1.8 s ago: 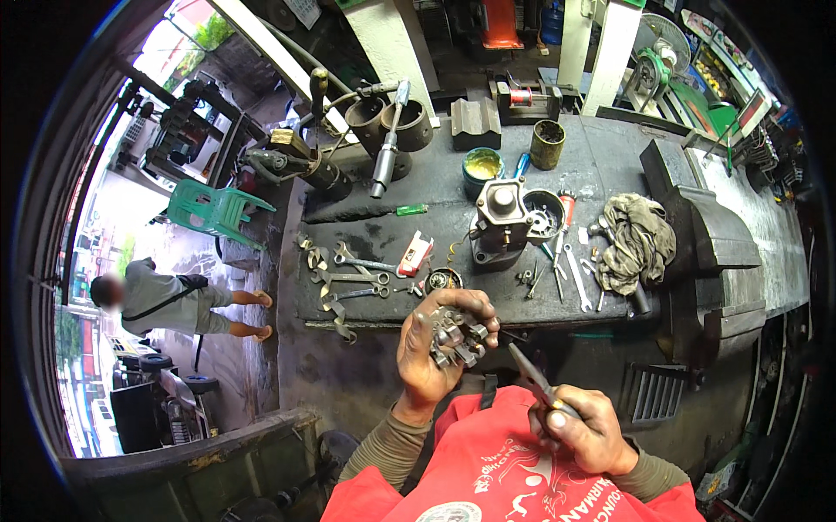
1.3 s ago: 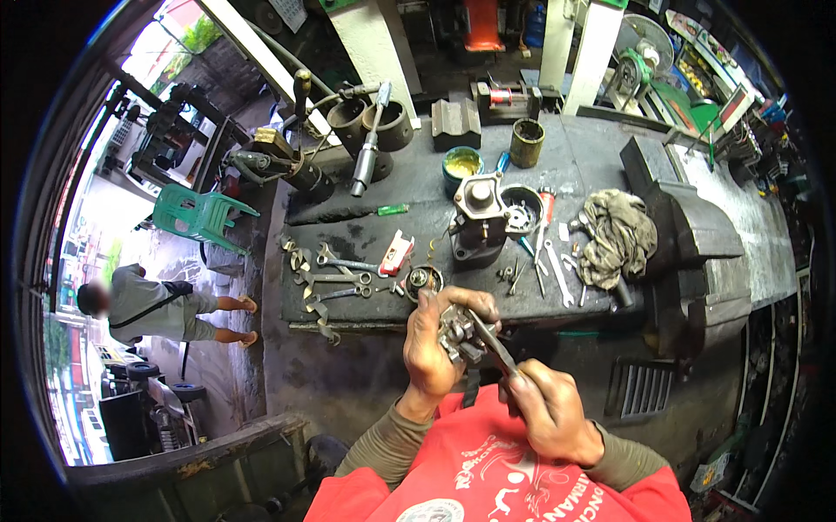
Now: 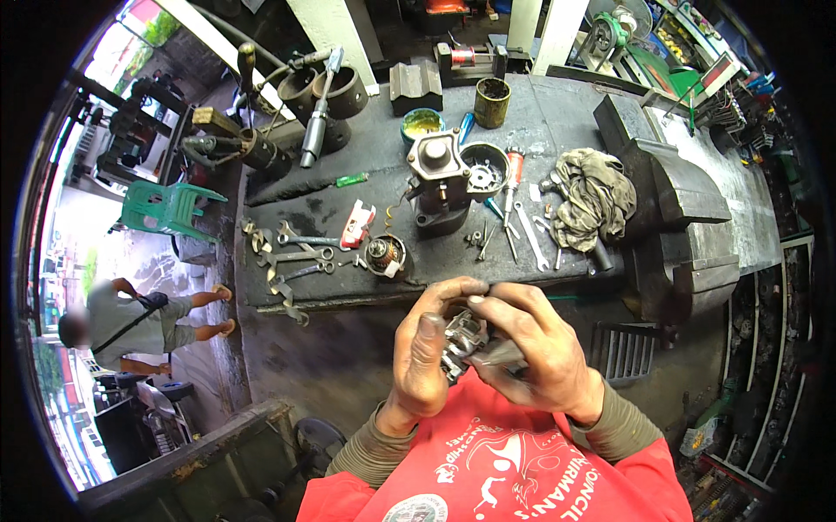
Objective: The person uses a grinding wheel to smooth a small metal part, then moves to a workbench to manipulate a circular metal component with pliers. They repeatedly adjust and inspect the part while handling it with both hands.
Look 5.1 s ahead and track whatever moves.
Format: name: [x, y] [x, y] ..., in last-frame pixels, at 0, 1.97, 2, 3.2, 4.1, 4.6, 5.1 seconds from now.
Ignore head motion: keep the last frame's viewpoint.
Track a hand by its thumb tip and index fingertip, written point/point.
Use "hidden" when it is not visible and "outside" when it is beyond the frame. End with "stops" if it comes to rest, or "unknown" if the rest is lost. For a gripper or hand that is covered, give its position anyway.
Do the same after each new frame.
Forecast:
circular metal brush holder: [461, 342] [416, 335] [417, 335] [447, 322] [437, 338] [411, 335] [424, 351]
needle-nose pliers: [499, 354] [492, 241] [492, 242] hidden hidden [508, 315] [508, 353]
small coil spring: hidden hidden hidden hidden hidden [454, 322] [458, 346]
left hand: [424, 314]/[470, 282] [381, 313]/[414, 299] [382, 313]/[415, 297] [459, 326]/[458, 304] [430, 296]/[452, 289] [391, 302]/[409, 292] [414, 322]/[432, 308]
right hand: [491, 364]/[482, 301] [485, 253]/[495, 237] [487, 251]/[495, 236] [482, 309]/[481, 295] [460, 302]/[454, 288] [456, 334]/[457, 310] [470, 353]/[460, 333]

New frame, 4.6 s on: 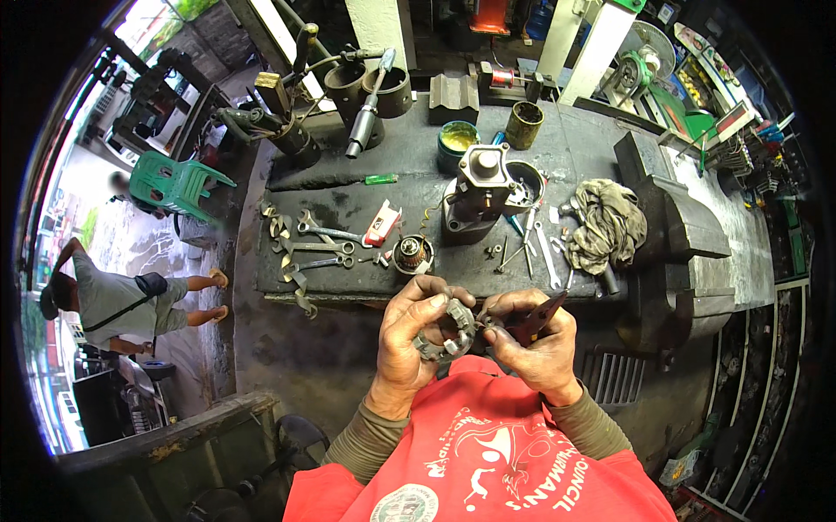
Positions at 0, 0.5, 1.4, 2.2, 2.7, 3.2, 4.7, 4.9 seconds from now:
circular metal brush holder: [445, 330] [459, 345] [463, 345] [454, 334] [446, 329] [445, 322] [448, 328] [452, 334]
needle-nose pliers: [538, 318] [538, 352] [535, 346] [555, 316] [510, 307] [502, 296] [508, 330] [515, 340]
small coil spring: [487, 321] [491, 344] hidden hidden hidden hidden hidden hidden
left hand: [431, 296]/[446, 289] [454, 317]/[469, 306] [471, 337]/[470, 326] [442, 325]/[467, 300] [434, 316]/[449, 294] [427, 308]/[444, 290] [461, 329]/[474, 322] [466, 340]/[480, 337]
right hand: [487, 333]/[492, 310] [500, 352]/[496, 330] [508, 345]/[506, 329] [531, 337]/[525, 308] [474, 323]/[476, 315] [485, 329]/[480, 310] [551, 350]/[551, 332] [537, 361]/[551, 336]

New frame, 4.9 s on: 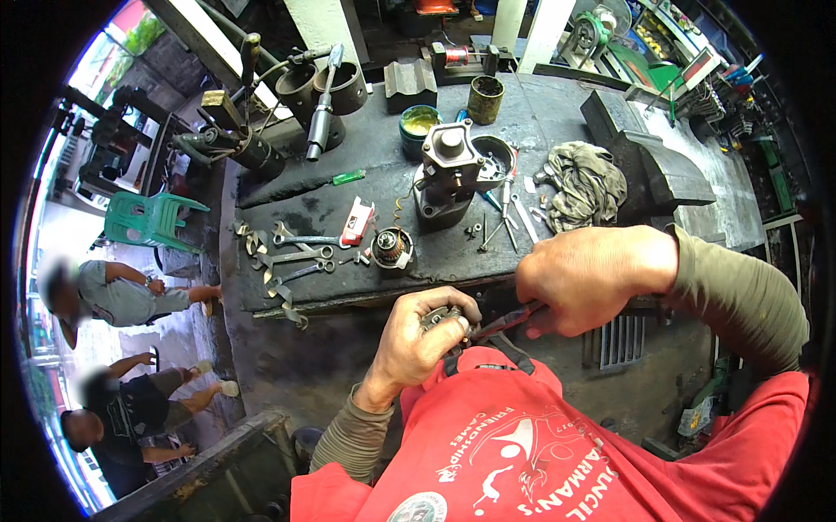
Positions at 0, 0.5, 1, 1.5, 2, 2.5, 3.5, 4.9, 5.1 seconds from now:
circular metal brush holder: [444, 324] [449, 334] [456, 319] [452, 313] [463, 315] [460, 326] [470, 295] [472, 299] [477, 286]
needle-nose pliers: [509, 320] [521, 337] [525, 335] [506, 340] [505, 350] [510, 357] [505, 344] [511, 335] [516, 328]
left hand: [459, 327]/[473, 322] [463, 341]/[481, 333] [472, 327]/[487, 320] [464, 300]/[470, 307] [476, 313]/[474, 323] [471, 303]/[485, 315] [484, 297]/[478, 301] [472, 270]/[496, 273] [468, 267]/[494, 264]
right hand: [536, 338]/[546, 310] [543, 349]/[576, 348] [543, 340]/[559, 360] [509, 359]/[526, 373] [508, 365]/[517, 382] [523, 366]/[527, 387] [508, 359]/[508, 371] [537, 347]/[510, 353] [541, 338]/[530, 360]

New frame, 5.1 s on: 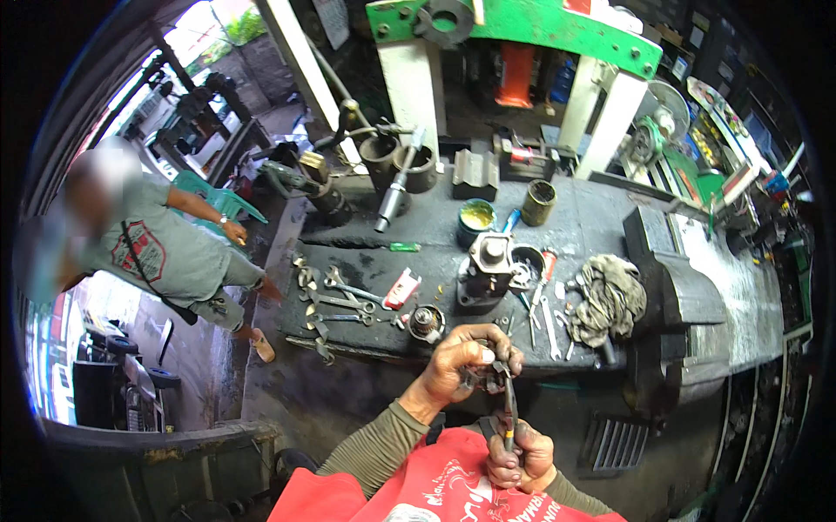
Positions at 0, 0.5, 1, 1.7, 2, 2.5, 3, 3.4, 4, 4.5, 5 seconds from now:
circular metal brush holder: [485, 372] [445, 363] [410, 354] [362, 371] [363, 371] [377, 365] [358, 375] [378, 398] [398, 401] [393, 387] [426, 370]
needle-nose pliers: [509, 412] hidden hidden [469, 418] [410, 386] [423, 377] [441, 419] [438, 439] [448, 440] [451, 431] [478, 331]
left hand: [482, 356]/[503, 357] [482, 384]/[497, 366] [403, 350]/[418, 332] [315, 353]/[383, 346] [315, 359]/[386, 347] [327, 356]/[398, 338] [347, 418]/[395, 356] [405, 465]/[410, 388] [440, 448]/[424, 395] [432, 429]/[421, 373] [388, 345]/[424, 339]
right hand: [529, 425]/[514, 441] [519, 406]/[518, 407] [502, 392]/[500, 379] [445, 443]/[443, 438] [430, 422]/[433, 416] [428, 414]/[441, 404] [457, 444]/[443, 454] [458, 457]/[446, 485] [473, 452]/[463, 482] [469, 441]/[462, 468] [440, 383]/[451, 357]

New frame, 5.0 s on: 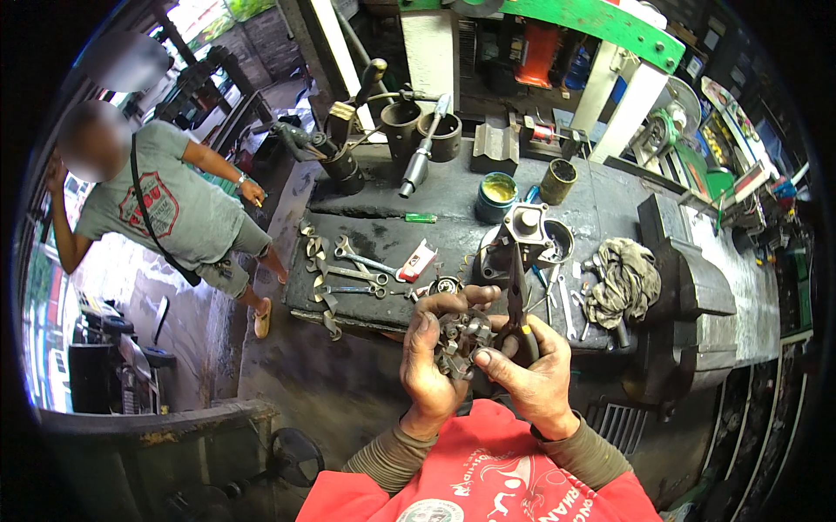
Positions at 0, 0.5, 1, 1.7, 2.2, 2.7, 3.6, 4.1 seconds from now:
circular metal brush holder: [462, 343] [481, 367] [488, 371] [454, 362] [448, 376] [458, 368] [480, 379] [495, 375]
needle-nose pliers: [516, 303] [534, 317] [524, 328] [539, 335] [520, 287] [510, 319] [562, 336] [546, 346]
left hand: [424, 315]/[463, 309] [457, 351]/[503, 336] [456, 356]/[497, 340] [432, 341]/[453, 332] [426, 361]/[442, 348] [437, 349]/[454, 340] [466, 353]/[483, 354] [502, 358]/[506, 353]
right hand: [475, 358]/[486, 330] [496, 368]/[507, 341] [487, 379]/[507, 335] [540, 342]/[545, 335] [521, 310]/[512, 301] [521, 329]/[522, 315] [531, 363]/[523, 349] [521, 356]/[525, 347]

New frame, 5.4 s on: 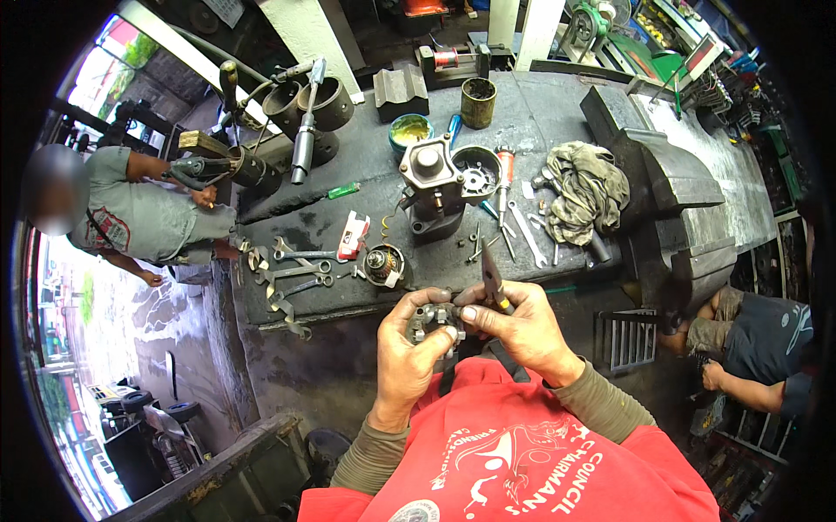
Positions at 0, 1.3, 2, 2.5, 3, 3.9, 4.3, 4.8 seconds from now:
circular metal brush holder: [436, 328] [447, 337] [448, 340] [444, 345] [447, 338] [420, 344] [425, 348] [422, 356]
needle-nose pliers: [492, 279] [505, 285] [503, 294] [491, 329] [520, 308] [489, 335] [487, 340] [486, 349]
small coil spring: [458, 312] [473, 323] hidden hidden hidden hidden hidden hidden
left hand: [449, 331]/[446, 299] [462, 342]/[458, 309] [463, 342]/[458, 316] [463, 336]/[458, 322] [420, 319]/[447, 302] [393, 344]/[425, 311] [406, 353]/[430, 314] [406, 353]/[432, 329]
right hand: [466, 311]/[460, 302] [481, 322]/[475, 316] [481, 327]/[473, 317] [480, 343]/[477, 330] [522, 330]/[522, 303] [531, 359]/[526, 330] [519, 365]/[526, 332] [518, 372]/[528, 346]

